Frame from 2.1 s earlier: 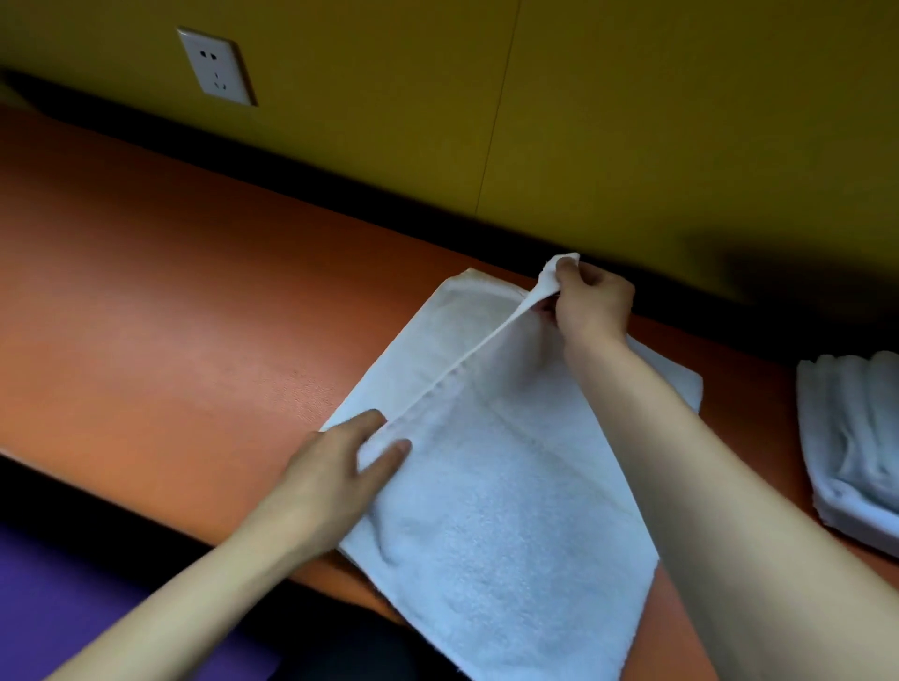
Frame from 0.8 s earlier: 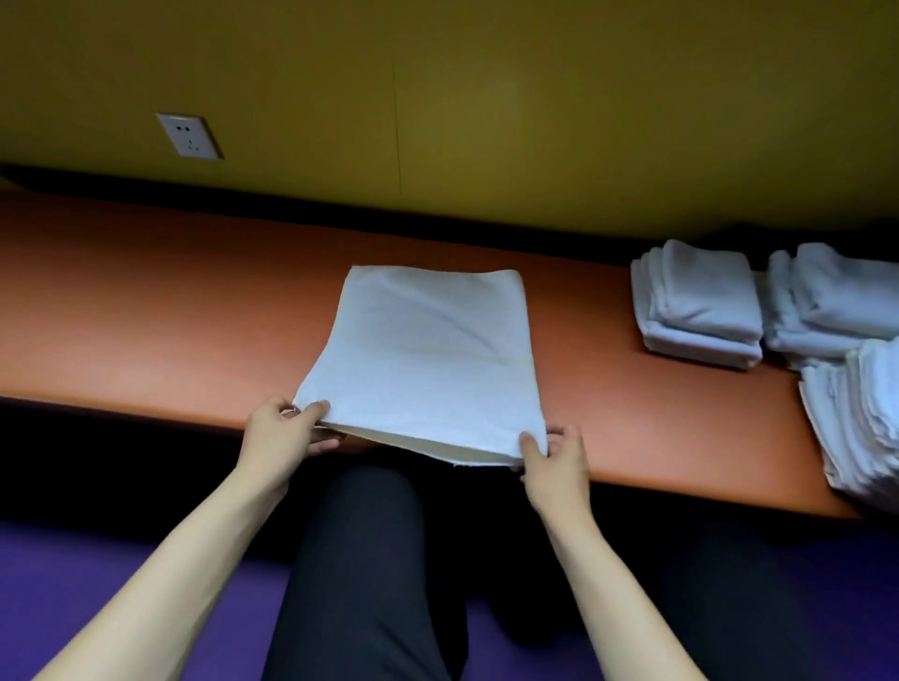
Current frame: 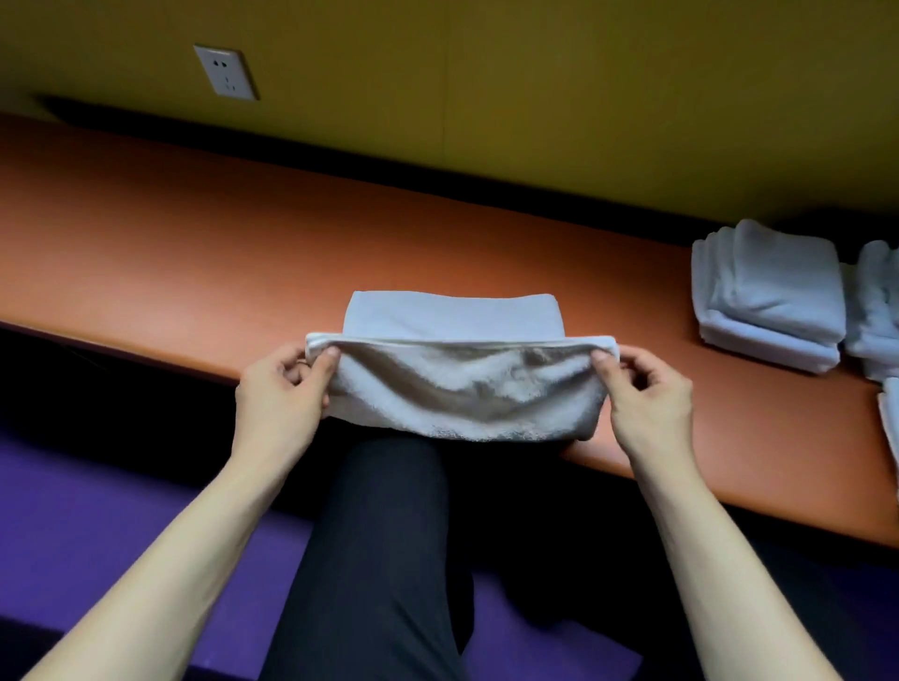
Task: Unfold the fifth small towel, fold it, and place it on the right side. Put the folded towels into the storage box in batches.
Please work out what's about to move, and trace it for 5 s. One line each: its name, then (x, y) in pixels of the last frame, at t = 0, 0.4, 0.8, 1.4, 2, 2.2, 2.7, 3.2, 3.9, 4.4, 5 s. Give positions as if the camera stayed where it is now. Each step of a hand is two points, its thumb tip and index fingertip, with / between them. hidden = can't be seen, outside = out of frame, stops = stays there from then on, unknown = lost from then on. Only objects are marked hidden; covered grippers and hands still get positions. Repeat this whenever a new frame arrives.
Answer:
small white towel: (457, 368) (456, 346) (456, 356) (529, 359) (464, 337) (458, 335) (476, 359) (622, 417) (847, 270) (800, 267) (807, 272)
left hand: (333, 348)/(332, 370) (356, 274)/(345, 280) (441, 366)/(439, 326) (503, 366)/(503, 331) (387, 345)/(406, 340) (394, 335)/(404, 347) (431, 342)/(434, 363) (610, 434)/(585, 409) (832, 296)/(812, 259) (776, 308)/(772, 273) outside
right hand: (599, 352)/(597, 353) (566, 279)/(563, 294) (541, 356)/(573, 364) (631, 350)/(626, 352) (396, 341)/(413, 341) (467, 338)/(467, 338) (504, 372)/(508, 371) (669, 417)/(665, 418) outside (827, 303)/(840, 280) outside

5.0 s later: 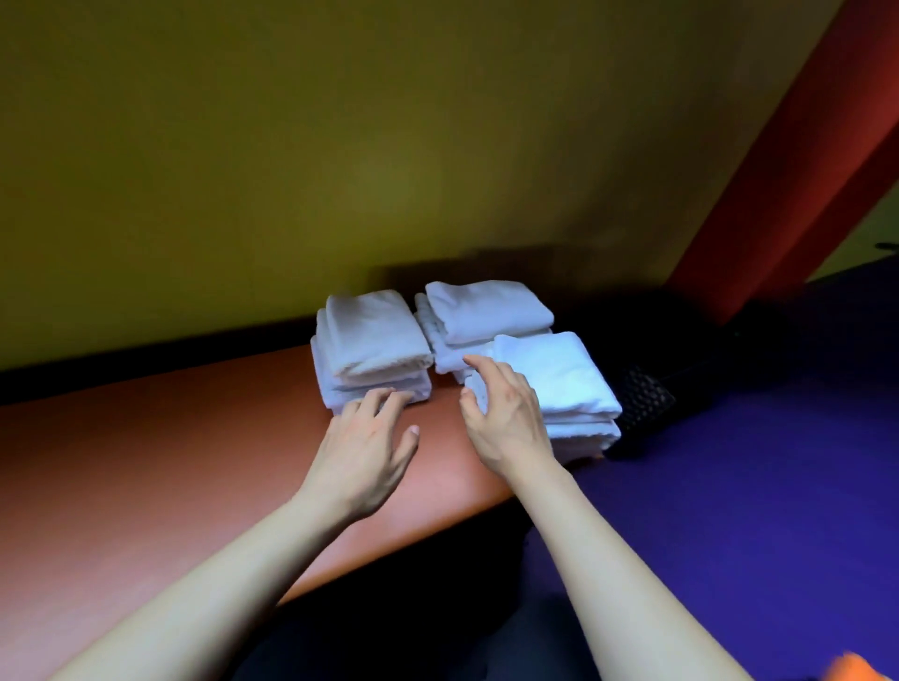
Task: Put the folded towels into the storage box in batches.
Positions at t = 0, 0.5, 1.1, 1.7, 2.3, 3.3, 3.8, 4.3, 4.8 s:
folded white towel: (556, 375) (556, 375) (542, 387) (538, 387) (526, 389) (365, 327) (361, 339) stops
stack of white terry towels: (569, 433) (569, 433) (569, 433) (569, 433) (569, 433) (569, 433) (569, 433) (536, 407) (543, 406)
left hand: (417, 430)/(409, 405) (496, 395)/(479, 398) (511, 415)/(506, 414) (525, 408)/(509, 418) (502, 411)/(499, 423) (342, 338)/(331, 339) (483, 401)/(468, 387) (535, 408)/(517, 387) (540, 392)/(521, 383)
right hand: (468, 390)/(467, 359) (579, 378)/(607, 373) (570, 385)/(590, 397) (551, 395)/(562, 402) (556, 379)/(577, 388) (408, 314)/(407, 298) (545, 368)/(539, 351) (557, 394)/(552, 368) (564, 396)/(566, 367)

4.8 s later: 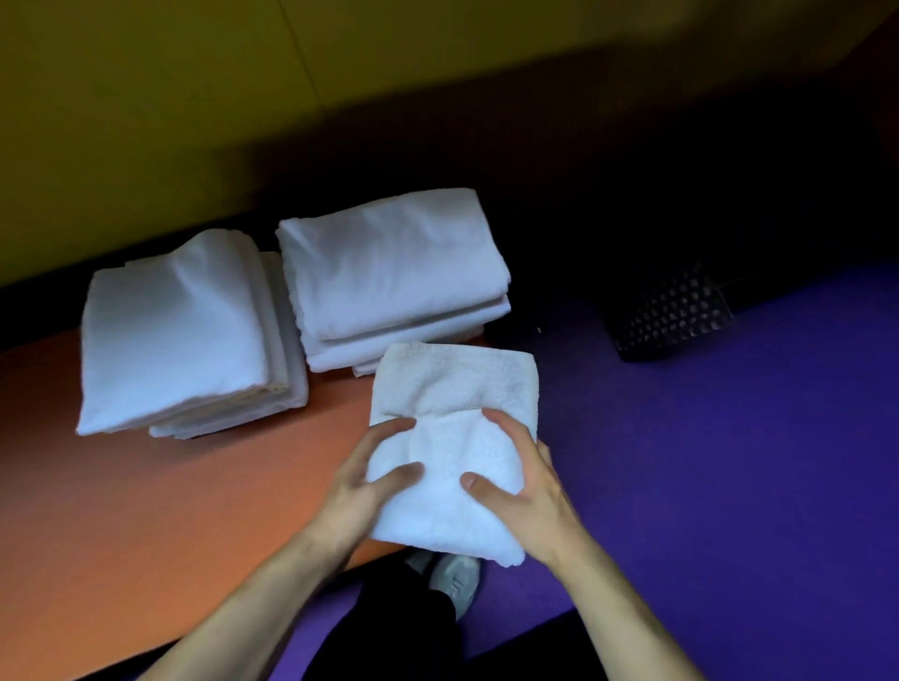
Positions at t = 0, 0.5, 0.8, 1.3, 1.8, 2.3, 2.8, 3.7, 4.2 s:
stack of white terry towels: (452, 449) (489, 438) (645, 351) outside outside (809, 176) (751, 199) (749, 212) (749, 212)
left hand: (424, 471)/(416, 426) (466, 445)/(476, 394) (664, 356)/(669, 289) outside outside (832, 197)/(819, 161) (765, 225)/(739, 201) (841, 195)/(819, 174) outside
right hand: (465, 476)/(491, 408) (524, 454)/(543, 384) (724, 365)/(752, 285) outside outside (843, 180)/(842, 144) (774, 202)/(768, 174) (848, 190)/(848, 152) outside

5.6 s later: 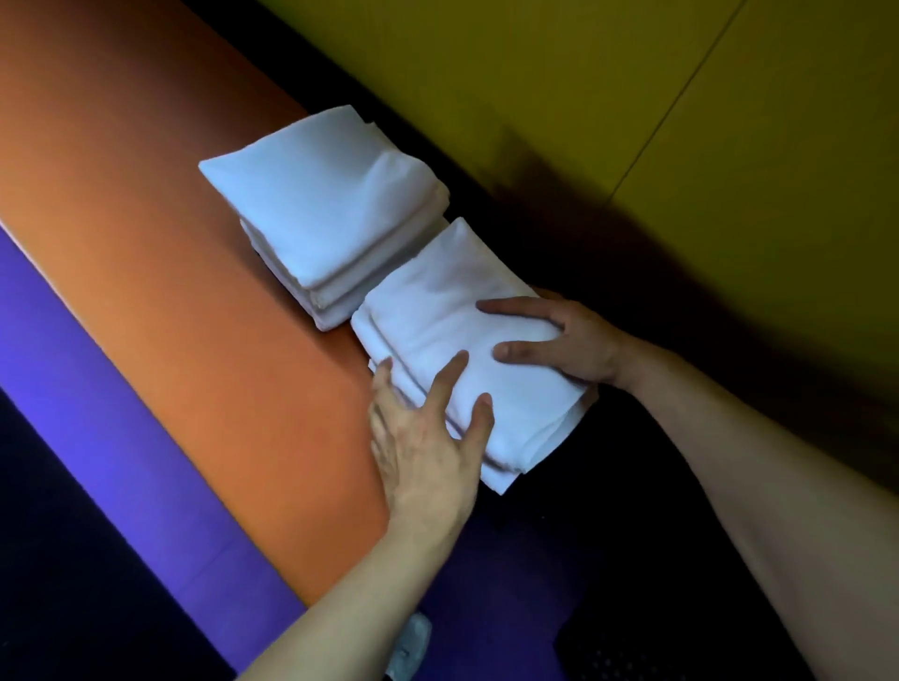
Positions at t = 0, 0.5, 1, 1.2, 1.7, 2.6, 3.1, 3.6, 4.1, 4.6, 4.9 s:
stack of larger white towels: (471, 354) (469, 384) (485, 448) (519, 498) outside outside outside stops
left hand: (488, 399)/(465, 356) (468, 421)/(459, 374) (459, 463)/(465, 413) (482, 515)/(493, 454) outside outside outside outside outside (316, 355)/(325, 302) (305, 199)/(307, 122)
right hand: (492, 355)/(480, 310) (488, 415)/(506, 349) (491, 461)/(531, 397) (524, 502)/(561, 436) outside outside outside outside outside/(744, 661) (406, 420)/(425, 350) (345, 263)/(392, 208)

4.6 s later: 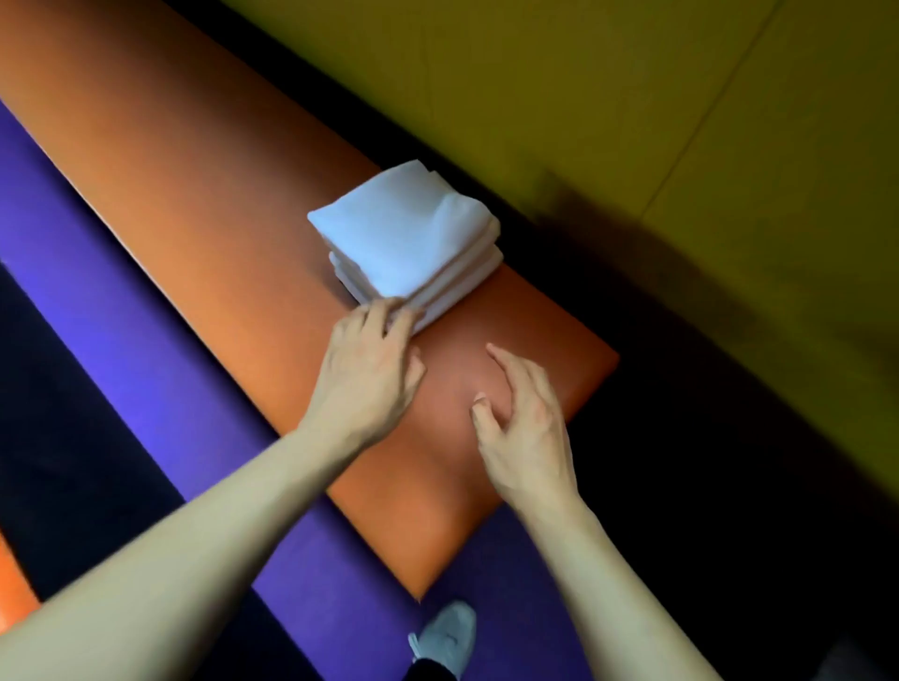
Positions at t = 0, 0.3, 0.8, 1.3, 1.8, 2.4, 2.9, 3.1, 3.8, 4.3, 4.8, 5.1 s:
folded white towel: (403, 229) (403, 229) (417, 230) (436, 364) (531, 505) outside outside outside outside outside outside outside
stack of small white towels: (412, 253) (412, 253) (414, 254) (434, 381) (556, 545) outside outside outside outside stops
left hand: (410, 354)/(413, 315) (387, 236)/(387, 177) (401, 235)/(390, 203) (417, 397)/(406, 359) (495, 528)/(487, 492) outside outside outside (805, 659)/(766, 595) (849, 671)/(834, 636) outside outside
right hand: (482, 401)/(493, 349) (425, 284)/(460, 240) (404, 255)/(455, 226) (463, 399)/(493, 348) (567, 556)/(601, 478) outside outside outside outside outside outside outside

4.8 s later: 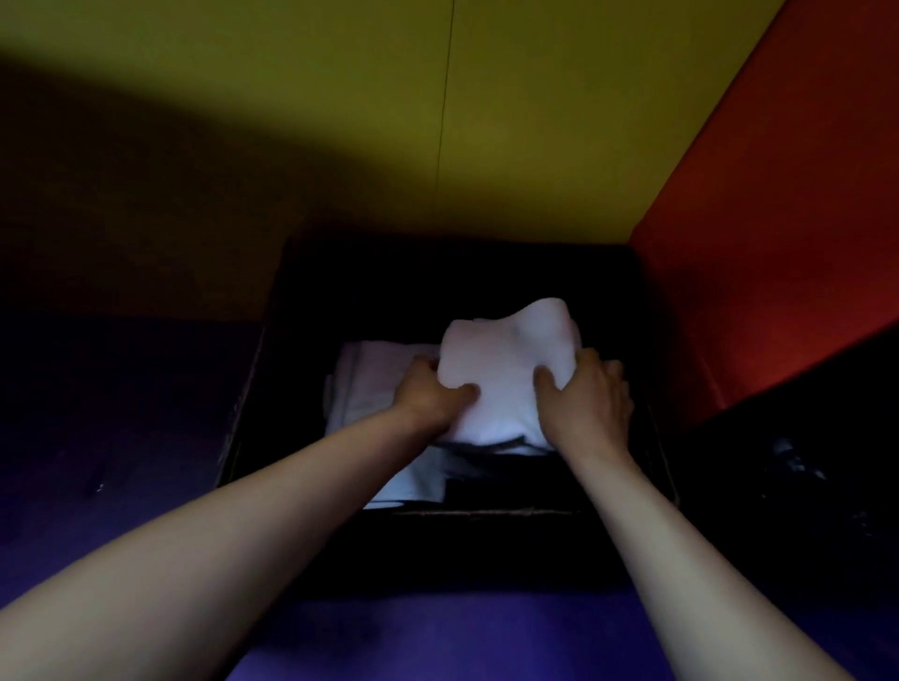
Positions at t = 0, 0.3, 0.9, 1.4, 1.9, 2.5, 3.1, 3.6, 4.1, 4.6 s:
small white towel: hidden (530, 381) (530, 381) (513, 371) (508, 391) (381, 377) (365, 386) (365, 386) hidden hidden
folded white towel: (506, 376) (414, 341) (386, 388) (377, 384) (377, 384) hidden hidden hidden hidden hidden
dark brown woven box lid: (246, 400) (246, 400) (246, 400) (246, 400) (246, 400) (246, 400) (211, 442) (210, 398) (341, 379) (473, 375)
left hand: (479, 386)/(443, 370) (373, 352)/(350, 302) (394, 438)/(409, 396) (477, 350)/(475, 381) (474, 413)/(451, 402) (388, 423)/(395, 370) (286, 460)/(241, 363) (217, 438)/(227, 390) (347, 546)/(395, 444) (322, 509)/(321, 433)
right hand: (539, 367)/(578, 352) (450, 347)/(475, 336) (526, 440)/(519, 377) (479, 417)/(497, 378) (519, 372)/(549, 356) (418, 383)/(441, 338) (416, 406)/(420, 347) (431, 405)/(439, 353) (602, 270)/(586, 272) (674, 454)/(671, 445)

